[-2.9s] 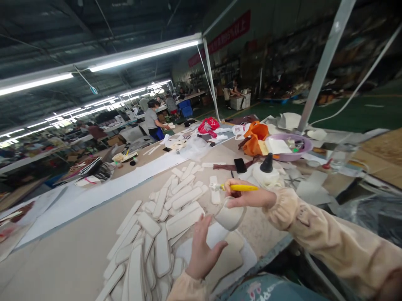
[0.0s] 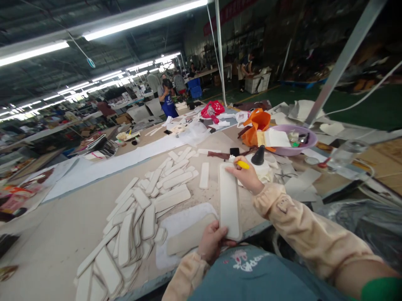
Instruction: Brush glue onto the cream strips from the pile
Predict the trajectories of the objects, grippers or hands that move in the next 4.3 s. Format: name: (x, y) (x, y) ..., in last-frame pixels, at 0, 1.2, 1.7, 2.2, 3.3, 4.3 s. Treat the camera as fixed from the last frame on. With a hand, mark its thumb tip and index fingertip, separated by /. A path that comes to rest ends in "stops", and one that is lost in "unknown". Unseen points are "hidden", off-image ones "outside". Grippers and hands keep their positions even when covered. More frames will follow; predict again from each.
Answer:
yellow-handled glue brush: (241, 164) (234, 179) (220, 182) (214, 191) (213, 201) (225, 195)
layered cream strip: (229, 201) (208, 208) (195, 206) (194, 208) (196, 210) (184, 190)
left hand: (229, 226)/(232, 223) (197, 227)/(193, 222) (178, 220)/(180, 218) (181, 212)/(181, 214) (183, 213)/(183, 212) (182, 187)/(181, 186)
right hand: (228, 167)/(235, 163) (223, 184)/(229, 176) (211, 187)/(217, 181) (209, 198)/(211, 194) (213, 207)/(209, 201) (218, 198)/(221, 193)

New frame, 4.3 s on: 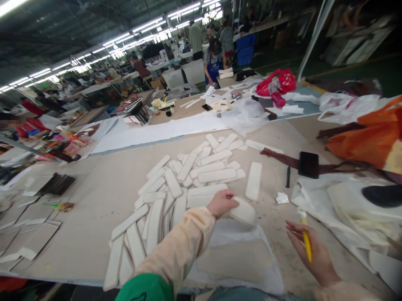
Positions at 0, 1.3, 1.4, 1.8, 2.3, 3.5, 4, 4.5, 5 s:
yellow-handled glue brush: (306, 238) (308, 271) (315, 278) outside outside (241, 268) (284, 267) (235, 274) (273, 272)
beige backing strip: (234, 260) (242, 257) (239, 257) (245, 254) (237, 256) stops
left hand: (239, 205)/(236, 201) (228, 279)/(231, 247) (231, 279)/(232, 248) (246, 275)/(241, 245) (221, 285)/(208, 250) (218, 277)/(212, 251) stops
right hand: (289, 236)/(294, 230) (295, 272)/(294, 262) (302, 280)/(300, 270) outside/(316, 294) outside/(293, 297) (234, 266)/(234, 270) (272, 261)/(272, 263) (228, 271)/(228, 278) (263, 267)/(262, 271)

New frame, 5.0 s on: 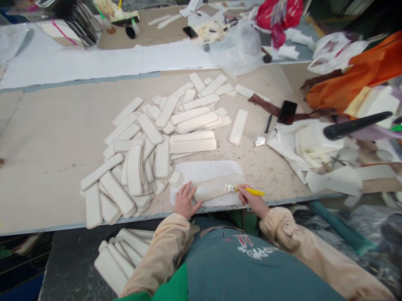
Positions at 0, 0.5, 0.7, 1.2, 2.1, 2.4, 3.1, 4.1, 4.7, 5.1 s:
yellow-handled glue brush: (246, 190) (239, 200) (220, 205) (232, 191) (227, 194) (227, 189) (222, 206) (313, 214) (324, 226) (330, 232)
left hand: (201, 201)/(196, 188) (201, 201)/(196, 187) (201, 202)/(196, 187) (201, 202)/(196, 187) (201, 201)/(196, 187) (200, 201)/(197, 187) (200, 201)/(197, 186) (196, 189)/(195, 180) (246, 158)/(244, 154) (211, 149)/(210, 143)
right hand: (239, 188)/(238, 191) (232, 198)/(233, 199) (214, 205)/(214, 207) (226, 189)/(225, 194) (223, 192)/(220, 197) (221, 186)/(220, 191) (217, 206)/(216, 207) (308, 209)/(298, 208) unknown

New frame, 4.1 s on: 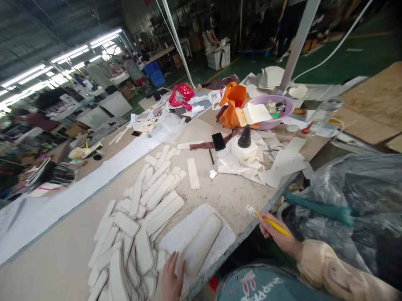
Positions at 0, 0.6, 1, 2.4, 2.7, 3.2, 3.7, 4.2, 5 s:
yellow-handled glue brush: (269, 222) (288, 225) (298, 228) (220, 213) (222, 216) (230, 239) (222, 225) (214, 214) (213, 214)
thin cream strip: (165, 213) (165, 213) (163, 211) (164, 218) (187, 247) (212, 276) (205, 256) (202, 241) (202, 241)
left hand: (182, 261)/(179, 252) (208, 198)/(206, 194) (178, 209)/(175, 204) (146, 240)/(146, 235) (169, 275)/(173, 271) outside/(192, 288) (186, 282)/(187, 284) (185, 265)/(187, 270) (186, 264)/(183, 265)

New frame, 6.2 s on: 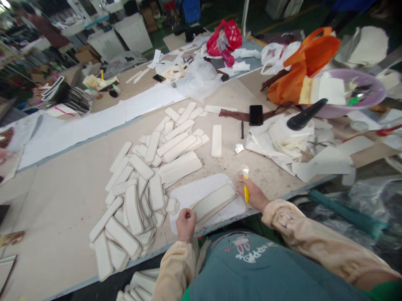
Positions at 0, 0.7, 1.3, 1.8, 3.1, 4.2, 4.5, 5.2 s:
yellow-handled glue brush: (246, 187) (260, 191) (278, 182) (284, 178) (315, 145) (330, 144) (321, 150) (259, 155)
thin cream strip: (212, 201) (202, 197) (216, 203) (219, 208) (259, 198) (275, 196) (276, 205) (234, 197)
left hand: (195, 212)/(193, 216) (160, 187)/(158, 182) (181, 216)/(179, 213) (189, 222)/(189, 217) (243, 227)/(233, 229) (256, 228)/(251, 227) (258, 233)/(256, 232) (227, 211)/(225, 220)
right hand: (239, 191)/(238, 183) (240, 199)/(247, 188) (259, 182)/(268, 176) (265, 177)/(274, 171) (285, 155)/(295, 143) (300, 155)/(305, 141) (295, 156)/(295, 147) (242, 164)/(252, 153)

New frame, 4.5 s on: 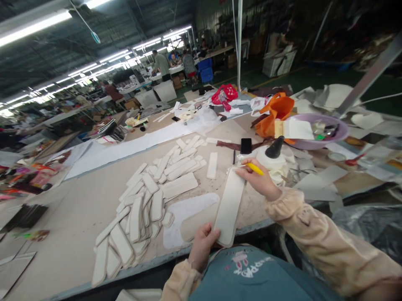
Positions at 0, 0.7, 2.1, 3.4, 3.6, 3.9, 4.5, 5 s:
yellow-handled glue brush: (253, 167) (226, 172) (226, 212) (191, 218) (193, 218) (209, 211) (193, 223) (216, 213)
thin cream strip: (230, 207) (208, 204) hidden hidden hidden hidden hidden hidden
left hand: (219, 229)/(221, 233) (203, 215)/(202, 225) (194, 235)/(188, 211) (190, 236)/(183, 221) stops
right hand: (237, 171)/(242, 166) (214, 178)/(224, 172) (221, 217)/(221, 212) (187, 216)/(189, 223) (189, 216)/(191, 222) (204, 211)/(205, 215) (188, 224)/(189, 229) (211, 213)/(213, 217)

